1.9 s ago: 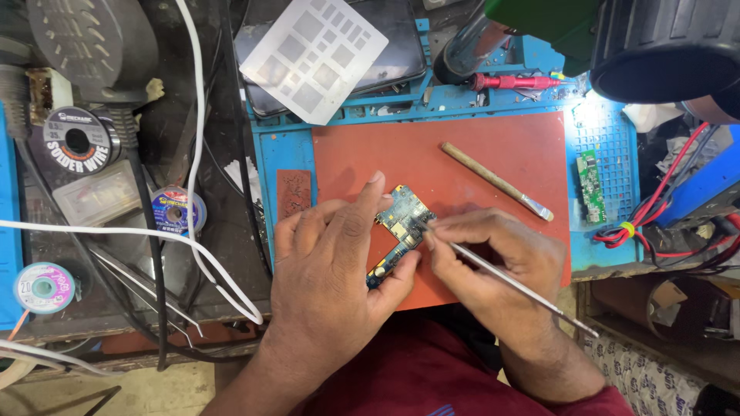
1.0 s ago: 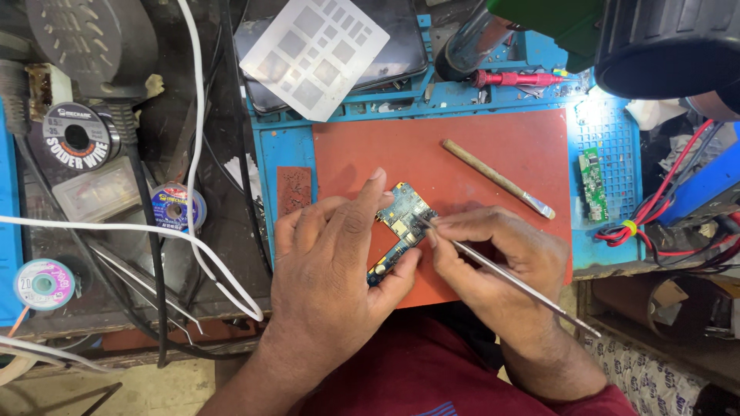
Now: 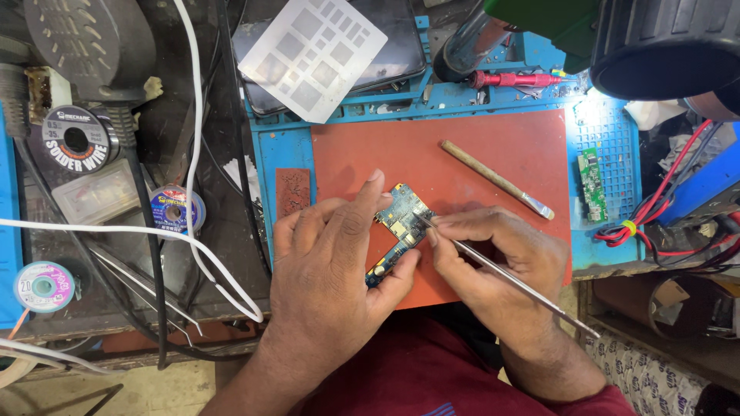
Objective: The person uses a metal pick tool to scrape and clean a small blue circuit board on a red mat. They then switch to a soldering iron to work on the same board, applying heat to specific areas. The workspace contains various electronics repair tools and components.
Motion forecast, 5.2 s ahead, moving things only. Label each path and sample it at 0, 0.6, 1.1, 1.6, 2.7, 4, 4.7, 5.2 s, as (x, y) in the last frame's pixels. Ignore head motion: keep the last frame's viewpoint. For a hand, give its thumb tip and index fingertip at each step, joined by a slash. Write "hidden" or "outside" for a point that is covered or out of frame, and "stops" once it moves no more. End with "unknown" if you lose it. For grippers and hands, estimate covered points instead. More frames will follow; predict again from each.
right hand: (436, 233)/(448, 223) (434, 237)/(442, 227) (436, 233)/(446, 225) (434, 234)/(444, 224) (431, 238)/(441, 227) (428, 243)/(437, 230) stops

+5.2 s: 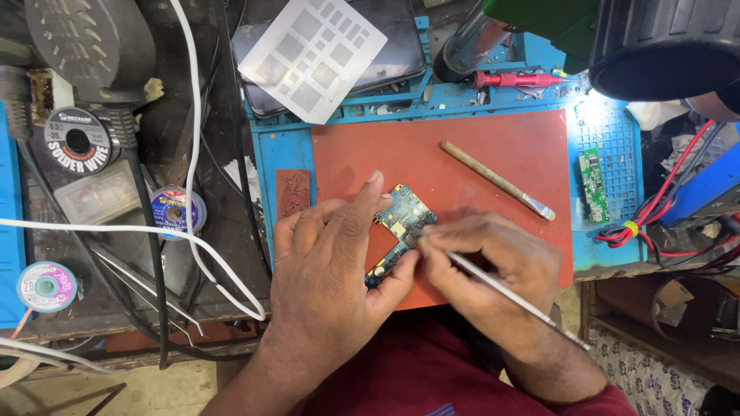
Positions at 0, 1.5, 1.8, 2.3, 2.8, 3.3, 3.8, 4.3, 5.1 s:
long straight metal tweezers: (503, 289) (506, 284) (507, 283) (506, 283) (506, 283) (507, 282) (506, 283) (506, 283) (519, 292)
right hand: (430, 246)/(438, 236) (433, 238)/(441, 228) (434, 238)/(442, 227) (435, 238)/(441, 227) (434, 238)/(440, 227) (434, 238)/(443, 226) (433, 238)/(439, 226) (433, 239)/(439, 227) (440, 266)/(455, 254)

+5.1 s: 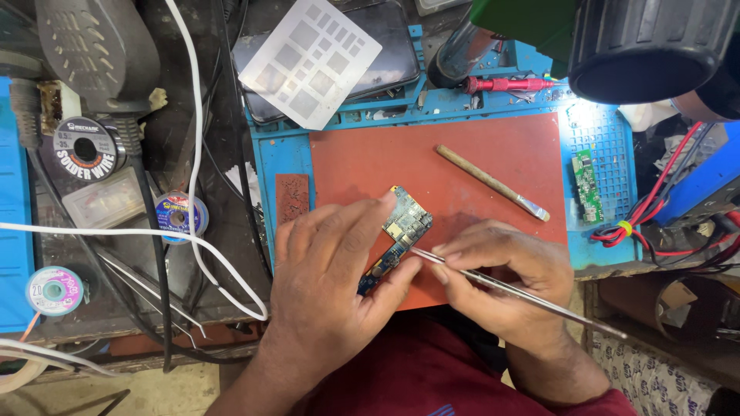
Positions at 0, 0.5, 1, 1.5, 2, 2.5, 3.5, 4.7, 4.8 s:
long straight metal tweezers: (517, 292) (521, 299) (544, 245) (529, 235) (497, 294) (507, 291) stops
left hand: (414, 266)/(388, 196) (410, 287)/(406, 282) (394, 241)/(380, 225) (394, 234)/(378, 148) (405, 264)/(360, 192) (413, 278)/(377, 238) (414, 279)/(376, 248) stops
right hand: (438, 267)/(453, 256) (439, 301)/(456, 284) (498, 234)/(498, 232) (469, 229)/(480, 210) (423, 253)/(431, 243) (427, 252)/(440, 240) stops

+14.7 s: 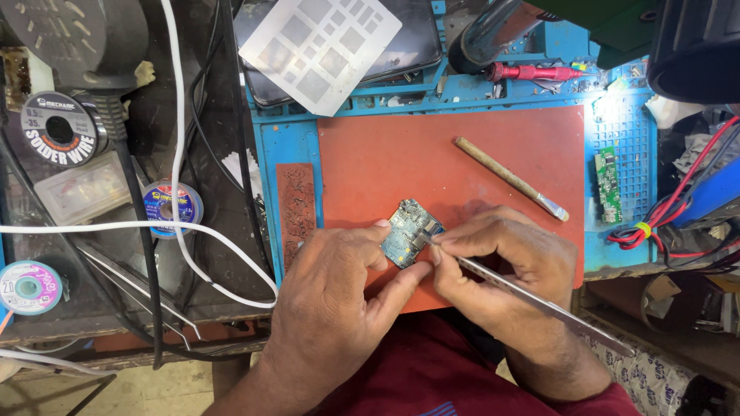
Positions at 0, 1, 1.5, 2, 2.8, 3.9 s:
long straight metal tweezers: (526, 296) (522, 302) (546, 294) (554, 281) (513, 306) (507, 313)
left hand: (420, 274)/(380, 248) (420, 272)/(380, 254) (421, 276)/(377, 257) (402, 263)/(423, 167) (420, 271)/(371, 196) (420, 280)/(383, 195)
right hand: (435, 249)/(453, 244) (435, 253)/(453, 249) (457, 246)/(477, 241) (485, 264)/(503, 249) (433, 262)/(446, 249) (425, 274)/(439, 258)

